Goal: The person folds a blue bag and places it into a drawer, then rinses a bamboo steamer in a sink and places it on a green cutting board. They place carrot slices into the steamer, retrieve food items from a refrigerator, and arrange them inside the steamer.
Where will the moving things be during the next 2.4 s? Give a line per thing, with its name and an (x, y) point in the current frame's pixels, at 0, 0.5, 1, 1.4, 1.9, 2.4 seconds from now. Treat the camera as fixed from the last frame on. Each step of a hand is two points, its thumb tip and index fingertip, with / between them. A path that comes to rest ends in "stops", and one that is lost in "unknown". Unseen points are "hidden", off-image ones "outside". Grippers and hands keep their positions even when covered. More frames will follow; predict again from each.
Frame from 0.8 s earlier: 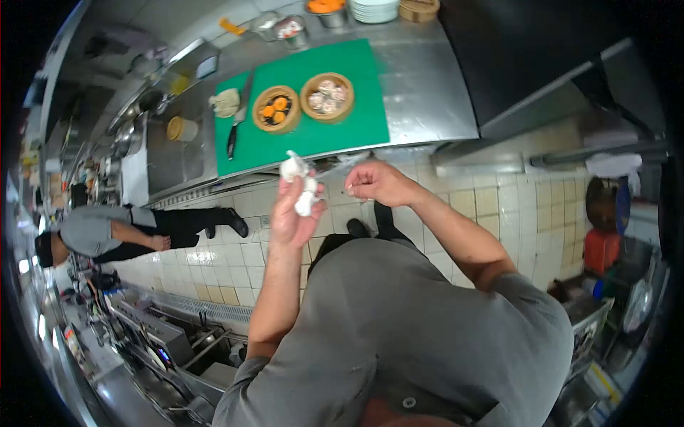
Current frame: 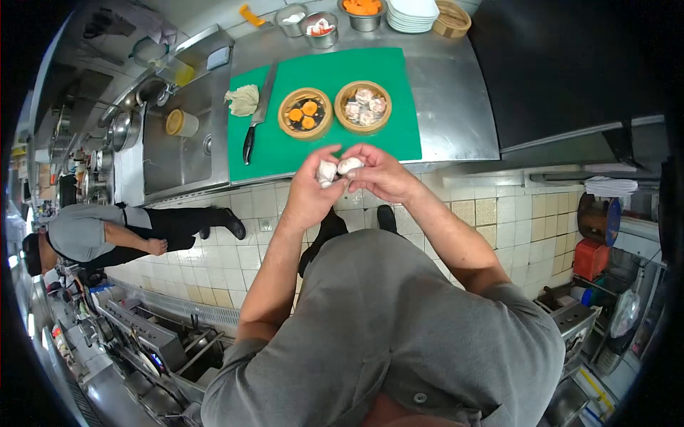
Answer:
white dumpling: (349, 167) (322, 108) (303, 107) stops
white dumpling: (327, 170) (232, 135) (220, 141) (224, 141) (244, 129) (271, 132)
white dumpling: (324, 181) (225, 152) (214, 157) (216, 157) (226, 148) (249, 149)
left hand: (341, 178)/(339, 150) (220, 129)/(242, 116) (205, 129)/(232, 121) (205, 129)/(232, 119) (229, 153)/(235, 116) (253, 146)/(261, 126)
right hand: (353, 168)/(342, 152) (310, 109)/(318, 99) (302, 113)/(298, 97) (232, 145)/(214, 127) (245, 138)/(245, 118) (272, 140)/(271, 122)

